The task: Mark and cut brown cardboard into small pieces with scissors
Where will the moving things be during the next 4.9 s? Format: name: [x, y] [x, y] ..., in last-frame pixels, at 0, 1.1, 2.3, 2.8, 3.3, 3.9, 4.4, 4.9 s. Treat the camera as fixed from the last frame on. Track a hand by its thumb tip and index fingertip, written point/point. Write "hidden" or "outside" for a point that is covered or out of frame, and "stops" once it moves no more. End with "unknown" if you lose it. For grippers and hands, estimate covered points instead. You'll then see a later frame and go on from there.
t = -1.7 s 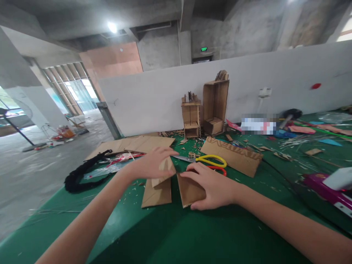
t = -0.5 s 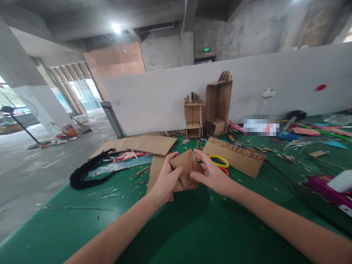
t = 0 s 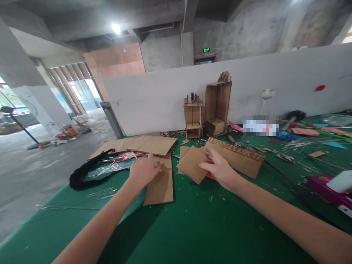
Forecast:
small cardboard square with a hole: [194, 164] [188, 192] [195, 204] [194, 205] [188, 194] [175, 158] [178, 161] [180, 161]
small plain cardboard square: [184, 158] [185, 204] stops
long printed cardboard strip: [238, 158] [238, 158] [226, 141] [206, 159] [209, 164] stops
scissors with red and yellow handles: hidden [200, 161] [200, 172] stops
thin wooden toothpick: hidden hidden hidden hidden hidden [191, 162] [183, 165] [185, 167]
left hand: [163, 162]/[153, 160] [190, 218]/[189, 181] [201, 233]/[206, 191] [201, 234]/[206, 192] [192, 220]/[195, 177] [173, 159]/[169, 158] [180, 165]/[179, 159] [180, 167]/[180, 163]
right hand: [201, 163]/[199, 149] [202, 171]/[202, 162] [226, 138]/[222, 131] [229, 152]/[227, 153] [228, 153]/[228, 154] [199, 163]/[195, 160] [192, 174]/[186, 165] [191, 171]/[186, 171]

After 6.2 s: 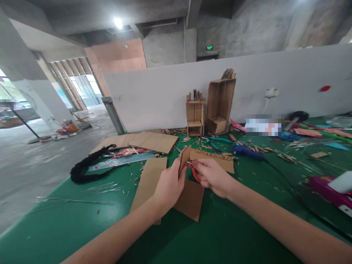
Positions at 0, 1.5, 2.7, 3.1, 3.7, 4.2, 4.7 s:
small cardboard square with a hole: [184, 158] [172, 158] [162, 181] [163, 181] [154, 159] [158, 152] [172, 163]
small plain cardboard square: [189, 200] [189, 200] [170, 185] [169, 180] [168, 172] [167, 166] [176, 179]
long plain cardboard strip: [149, 186] [149, 186] [149, 186] [151, 199] [143, 184] [164, 179] [172, 186]
long printed cardboard strip: [213, 161] [213, 161] [213, 161] [206, 157] [210, 138] [167, 196] [172, 204]
thin wooden toothpick: [189, 163] [183, 166] [201, 169] [228, 162] [232, 143] [179, 170] hidden
left hand: [185, 167]/[184, 169] [175, 168]/[173, 141] [161, 197]/[165, 163] [160, 177]/[153, 165] [153, 153]/[148, 145] [155, 154]/[159, 151] [168, 160]/[162, 151]
right hand: [192, 161]/[193, 169] [189, 163]/[191, 174] [211, 170]/[210, 175] [227, 163]/[225, 159] [230, 147]/[228, 145] [175, 174]/[177, 175] [177, 183]/[177, 169]

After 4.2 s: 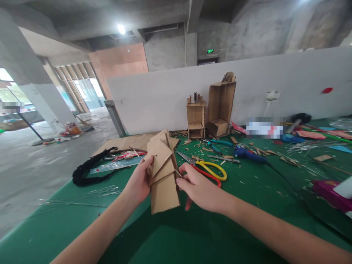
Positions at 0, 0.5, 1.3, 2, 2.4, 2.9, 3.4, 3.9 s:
small cardboard square with a hole: [158, 155] [172, 167] [126, 163] [127, 160] [132, 156] [126, 161] stops
small plain cardboard square: [167, 169] [176, 183] hidden hidden hidden hidden hidden hidden
long plain cardboard strip: [164, 183] [172, 191] [129, 161] [126, 162] [128, 166] [128, 162] stops
long printed cardboard strip: [167, 201] [172, 209] [115, 183] [119, 177] [123, 177] [119, 178] stops
scissors with red and yellow handles: [203, 168] [203, 168] [203, 168] [203, 168] [203, 168] [203, 168] [207, 172] [213, 167]
large cardboard sheet: [143, 143] [143, 143] [143, 143] [161, 141] [160, 146] [160, 147] [179, 152] [173, 130]
left hand: [155, 157]/[159, 155] [168, 163]/[162, 154] [130, 160]/[129, 157] [129, 158]/[124, 158] [133, 152]/[132, 145] [160, 148]/[159, 148] [168, 160]/[168, 155] [162, 143]/[159, 133]
right hand: [175, 178]/[176, 179] [177, 187]/[177, 173] [159, 162]/[165, 160] [165, 159]/[168, 149] [192, 163]/[185, 161] [223, 159]/[221, 160] [205, 172]/[208, 168] [226, 176]/[215, 168]

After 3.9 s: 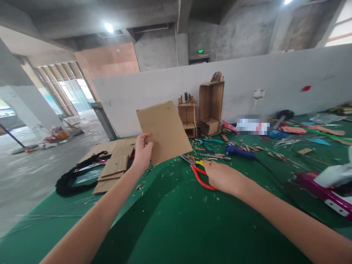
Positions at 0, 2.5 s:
scissors with red and yellow handles: [200, 169] [225, 159]
large cardboard sheet: [164, 132] [173, 161]
left hand: [152, 145]/[149, 136] [164, 148]/[160, 147]
right hand: [217, 176]/[207, 168] [227, 161]/[226, 159]

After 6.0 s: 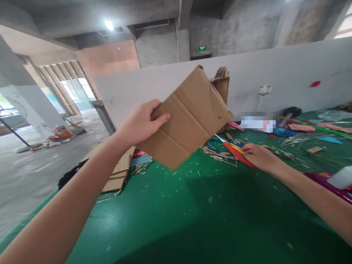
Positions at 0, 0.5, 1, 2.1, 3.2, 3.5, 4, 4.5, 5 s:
small cardboard square with a hole: [122, 163] [122, 163] [122, 163] hidden [180, 181] [183, 171] [192, 220] [179, 209] [173, 218]
scissors with red and yellow handles: [235, 151] [233, 145] [227, 144] [225, 146] [222, 160] [226, 157] [234, 163] [238, 163] [238, 163]
large cardboard sheet: [184, 119] [173, 155] [165, 154] [170, 216] [170, 216] [180, 200] [178, 172] stops
left hand: [171, 117]/[167, 117] [160, 151]/[161, 148] [152, 153]/[154, 148] [148, 165]/[144, 163] [183, 185]/[180, 170] [187, 173]/[183, 160] [193, 255]/[195, 207] [182, 236]/[184, 196] [158, 236]/[176, 200]
right hand: [240, 154]/[239, 154] [224, 151]/[230, 156] [217, 146]/[219, 154] [219, 151]/[225, 155] [217, 163]/[229, 165] [225, 159]/[232, 162] [228, 156]/[234, 153] [198, 189]/[191, 176] [196, 188]/[190, 174]

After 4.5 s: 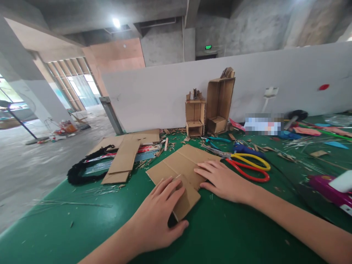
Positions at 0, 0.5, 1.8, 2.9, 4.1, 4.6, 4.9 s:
small cardboard square with a hole: [183, 199] [177, 205] [176, 197] [175, 199] [176, 198] [175, 198] [176, 194]
left hand: [184, 226]/[187, 190] [162, 225]/[179, 193] [158, 196]/[166, 193] [161, 203]/[171, 197] [179, 215]/[176, 192] [179, 213]/[175, 194] [180, 212]/[176, 193]
right hand: [201, 184]/[194, 172] [198, 183]/[193, 171] [187, 212]/[178, 187] [187, 211]/[176, 188] [232, 160]/[232, 156] [181, 147]/[184, 150] [160, 145]/[162, 142]

